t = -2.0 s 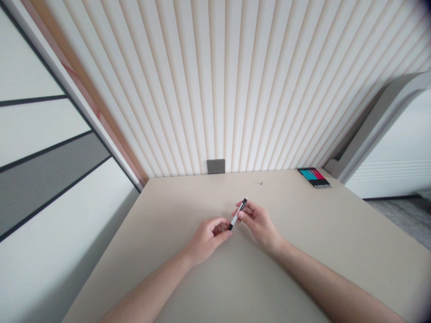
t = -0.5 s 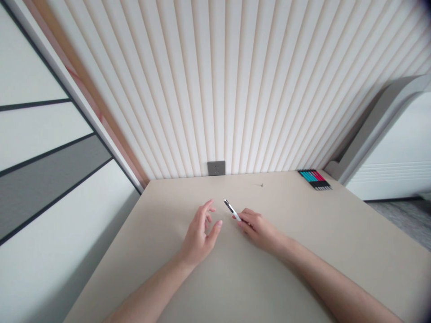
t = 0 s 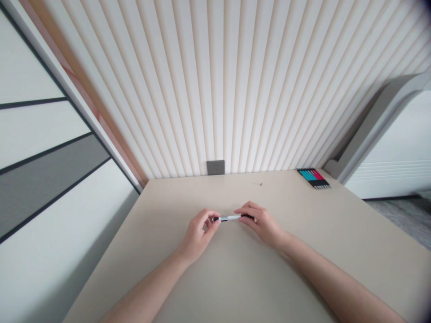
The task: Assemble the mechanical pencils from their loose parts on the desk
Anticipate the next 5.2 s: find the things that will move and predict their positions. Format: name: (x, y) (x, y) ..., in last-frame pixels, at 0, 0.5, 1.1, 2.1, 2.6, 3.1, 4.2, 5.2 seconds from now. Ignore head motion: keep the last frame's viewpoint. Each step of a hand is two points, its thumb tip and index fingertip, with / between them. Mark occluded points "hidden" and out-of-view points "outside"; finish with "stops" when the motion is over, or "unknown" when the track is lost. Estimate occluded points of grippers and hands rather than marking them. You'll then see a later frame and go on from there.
left hand: (219, 222)/(220, 219) (218, 220)/(220, 217) (218, 219)/(218, 218) (217, 218)/(219, 217) (219, 219)/(220, 216) (219, 220)/(220, 221) (219, 221)/(222, 221) (217, 218)/(216, 206)
right hand: (241, 218)/(233, 215) (240, 217)/(238, 215) (243, 210)/(238, 206) (245, 208)/(247, 228) (242, 215)/(239, 212) (243, 212)/(243, 224) (242, 217)/(244, 228) (244, 218)/(243, 223)

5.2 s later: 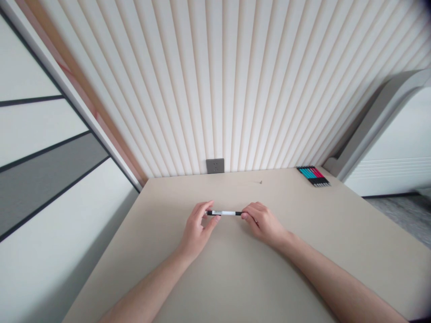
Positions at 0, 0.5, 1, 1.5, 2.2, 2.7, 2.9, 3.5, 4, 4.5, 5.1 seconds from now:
small metal pencil tip: (261, 182) (261, 182) (261, 182) (261, 182) (261, 182) (261, 182) (261, 183) (262, 186) (242, 205) (242, 206) (241, 210)
left hand: (217, 216)/(215, 204) (216, 216)/(212, 200) (223, 225)/(216, 199) (219, 221)/(222, 216) (216, 218)/(218, 216) (215, 215)/(217, 215) (214, 215)/(216, 215) (214, 215)/(217, 216) (213, 213)/(214, 213) stops
right hand: (243, 215)/(242, 221) (241, 219)/(240, 224) (241, 219)/(239, 224) (244, 216)/(242, 219) (240, 215)/(245, 222) (267, 185)/(262, 176) (265, 185)/(259, 178) (264, 187)/(260, 186) (247, 202)/(244, 202) (245, 205)/(242, 205) (241, 211)/(238, 210)

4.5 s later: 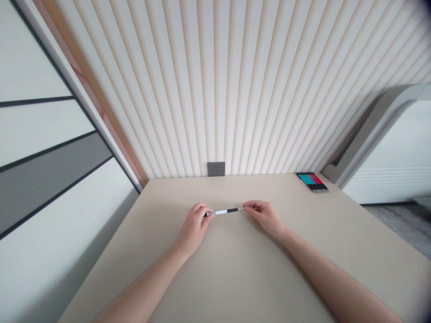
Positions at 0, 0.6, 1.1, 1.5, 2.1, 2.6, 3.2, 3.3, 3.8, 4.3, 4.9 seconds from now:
white mechanical pencil with black grip: (222, 212) (223, 214) (224, 215) (223, 212) (223, 214) (225, 216) (225, 217) (225, 216) (226, 219) (226, 217) (255, 186)
left hand: (213, 215)/(214, 216) (213, 215)/(214, 217) (215, 218)/(215, 220) (213, 216)/(214, 216) (212, 216)/(214, 217) (216, 218)/(217, 219) (214, 220)/(217, 220) (214, 220)/(217, 220) (213, 219)/(217, 218) (215, 218)/(218, 218) (208, 210)/(210, 201)
right hand: (245, 208)/(242, 209) (241, 215)/(238, 214) (241, 214)/(238, 216) (240, 215)/(238, 212) (241, 218)/(243, 227) (243, 217)/(240, 219) (243, 217)/(244, 225) (243, 218)/(242, 220) (242, 217)/(248, 231) (242, 214)/(246, 228) (267, 193)/(265, 196)

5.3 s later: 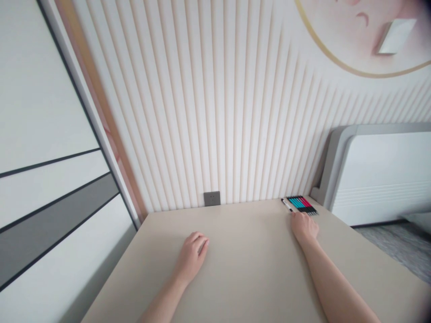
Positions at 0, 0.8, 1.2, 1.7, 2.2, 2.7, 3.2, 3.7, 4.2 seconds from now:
left hand: (207, 242)/(210, 245) (209, 241)/(210, 245) (208, 241)/(210, 246) (208, 241)/(210, 246) (208, 248)/(206, 257) (206, 251)/(201, 263) (205, 254)/(201, 265) stops
right hand: (294, 214)/(296, 218) (298, 214)/(300, 219) (301, 213)/(302, 218) (300, 212)/(302, 214) (252, 229)/(250, 232) (244, 240)/(241, 243) (247, 243)/(243, 247) stops

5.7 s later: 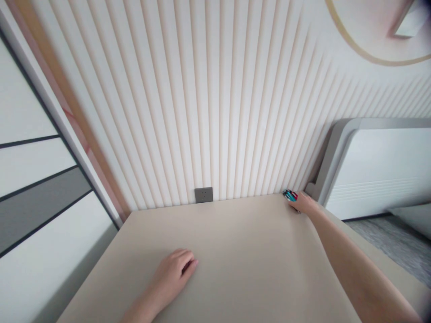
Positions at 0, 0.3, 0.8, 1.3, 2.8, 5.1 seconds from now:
white mechanical pencil with black grip: (279, 206) (267, 212) (241, 225) (206, 242) (206, 246) (202, 296)
bunch of teal and pink mechanical pencils: (294, 198) (287, 199) (218, 230) (209, 235) (210, 230) (210, 230)
left hand: (197, 260)/(190, 272) (197, 260)/(190, 273) (193, 255)/(199, 252) (194, 255)/(200, 239) (208, 248)/(209, 246) unknown
right hand: (289, 202)/(295, 197) (288, 206)/(288, 203) (221, 238)/(213, 221) (218, 244)/(211, 231) (221, 245)/(218, 247) (220, 248)/(222, 252)

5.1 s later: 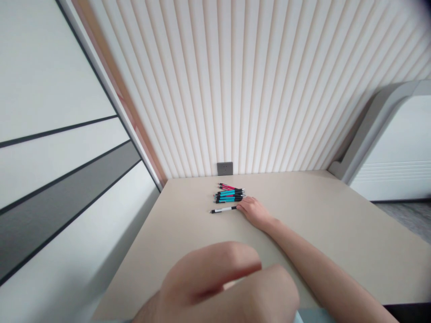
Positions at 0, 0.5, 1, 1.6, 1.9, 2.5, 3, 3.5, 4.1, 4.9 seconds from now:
white mechanical pencil with black grip: (225, 209) (225, 209) (225, 209) (225, 209) (225, 209) (225, 209) (225, 209) (225, 209) (225, 209) (252, 183)
right hand: (238, 207)/(239, 210) (237, 207)/(239, 210) (237, 207)/(239, 210) (240, 202)/(240, 208) (241, 201)/(241, 209) (237, 202)/(236, 201) (241, 204)/(240, 202) (242, 203)/(243, 205) (242, 205)/(241, 205) (257, 188)/(256, 190)

